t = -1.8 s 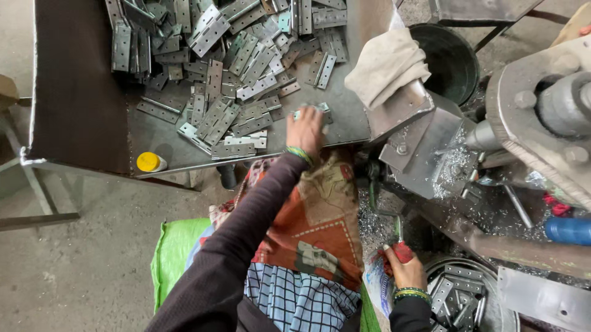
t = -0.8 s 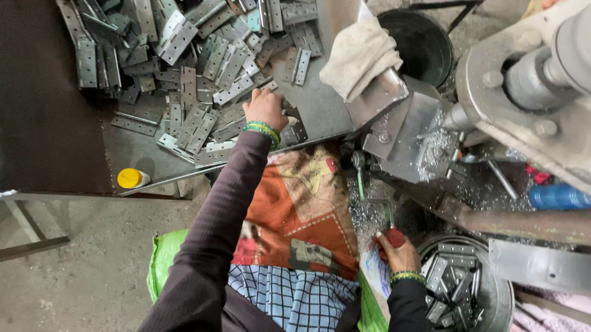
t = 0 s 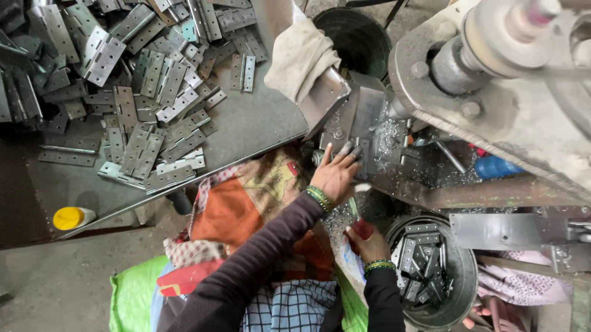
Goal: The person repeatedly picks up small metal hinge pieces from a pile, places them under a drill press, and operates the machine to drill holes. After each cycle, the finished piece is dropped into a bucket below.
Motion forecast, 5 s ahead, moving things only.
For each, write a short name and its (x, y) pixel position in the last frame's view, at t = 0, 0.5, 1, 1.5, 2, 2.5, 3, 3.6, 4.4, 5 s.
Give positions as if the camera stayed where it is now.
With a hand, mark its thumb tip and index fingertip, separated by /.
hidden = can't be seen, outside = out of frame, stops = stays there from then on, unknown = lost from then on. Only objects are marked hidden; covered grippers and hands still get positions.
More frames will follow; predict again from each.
steel butt hinge: (356, 157) (363, 142) (363, 138) (363, 142) (365, 135) (360, 136) (365, 129) (367, 120) (371, 107) (354, 149)
red-handled drill press lever: (362, 230) (371, 228) (374, 224) (372, 226) (366, 230) (359, 231) (358, 232) (358, 231) (360, 232) (369, 225)
left hand: (361, 187)/(361, 158) (361, 165)/(359, 135) (362, 156)/(361, 127) (366, 169)/(359, 141) (363, 160)/(361, 134) (359, 155)/(359, 138) (360, 147)/(361, 129) (357, 141)/(362, 122) (359, 122)/(367, 110) (356, 166)/(364, 161)
right hand: (348, 230)/(356, 229) (356, 227)/(371, 232) (360, 227)/(372, 229) (357, 228)/(369, 231) (352, 228)/(360, 228) (343, 229)/(353, 231) (345, 227)/(357, 229) (345, 229)/(355, 230) (347, 228)/(357, 228) (355, 226)/(363, 230)

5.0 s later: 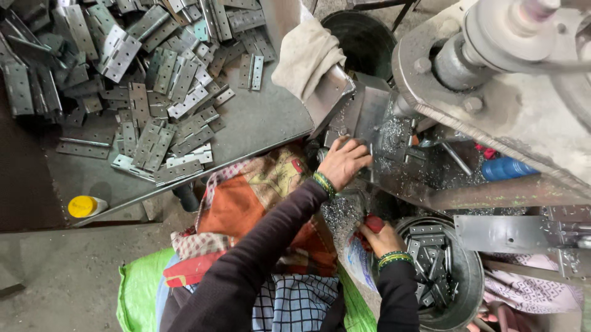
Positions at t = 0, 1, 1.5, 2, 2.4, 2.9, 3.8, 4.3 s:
steel butt hinge: (358, 148) (367, 135) (366, 137) (367, 136) (370, 127) (370, 120) (373, 111) hidden
red-handled drill press lever: (373, 224) (377, 222) (371, 228) (364, 231) (365, 231) (377, 225) (363, 231) (373, 227)
left hand: (360, 164)/(369, 159) (363, 154)/(362, 135) (356, 161)/(360, 142) (358, 161)/(361, 144) (362, 151)/(364, 135) (360, 145)/(367, 125) (363, 142)/(367, 126) (361, 156)/(363, 139)
right hand: (359, 224)/(367, 229) (363, 223)/(380, 228) (356, 227)/(362, 227) (350, 229)/(359, 226) (354, 228)/(368, 230) (363, 228)/(376, 233) (350, 229)/(359, 231) (356, 225)/(366, 228)

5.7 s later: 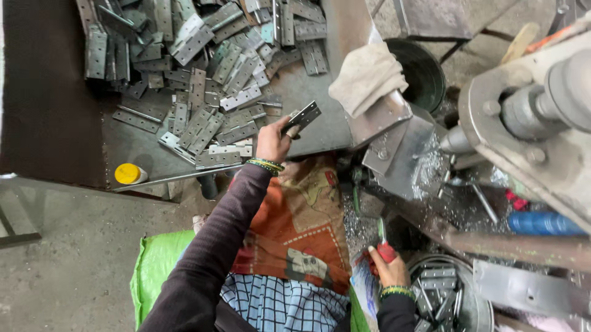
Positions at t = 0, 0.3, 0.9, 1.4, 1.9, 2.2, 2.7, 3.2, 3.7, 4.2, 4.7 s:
steel butt hinge: (301, 119) (354, 152) (403, 176) (402, 165) (403, 163) (401, 164) (404, 163) (409, 153) (412, 145) (417, 138) (411, 146)
red-handled drill press lever: (386, 253) (383, 253) (384, 254) (379, 255) (380, 256) (400, 251) (381, 256) (379, 256) (377, 255) (388, 255) (391, 253)
left hand: (299, 128)/(293, 118) (347, 163)/(354, 150) (389, 189)/(396, 171) (394, 184)/(398, 166) (395, 185)/(399, 165) (397, 188)/(398, 168) (394, 185)/(399, 169) (399, 177)/(402, 163) (399, 166)/(404, 152) (403, 160)/(409, 145) (411, 174)/(406, 148)
right hand: (370, 249)/(378, 257) (370, 250)/(383, 253) (373, 250)/(379, 251) (366, 250)/(377, 252) (368, 251)/(382, 252) (383, 249)/(394, 254) (369, 249)/(378, 251) (365, 250)/(374, 251) (369, 251)/(377, 255) (374, 252)/(379, 256) (376, 251)/(384, 256)

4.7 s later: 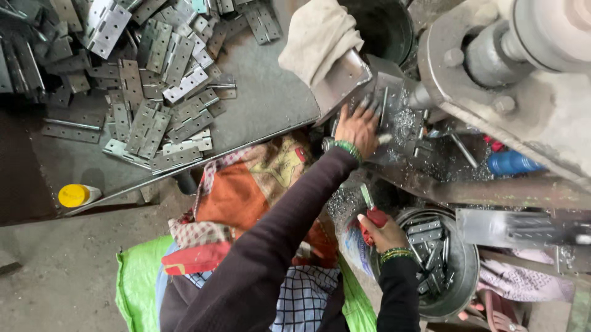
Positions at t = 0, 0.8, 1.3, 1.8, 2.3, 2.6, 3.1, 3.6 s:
steel butt hinge: (380, 107) (383, 134) (378, 141) (376, 129) (377, 123) (378, 117) (380, 105) (380, 107)
left hand: (385, 136)/(377, 109) (389, 158)/(386, 134) (357, 165)/(361, 144) (366, 152)/(372, 127) (370, 146)/(371, 127) (368, 144)/(374, 124) (369, 131)/(375, 111) (367, 140)/(373, 121)

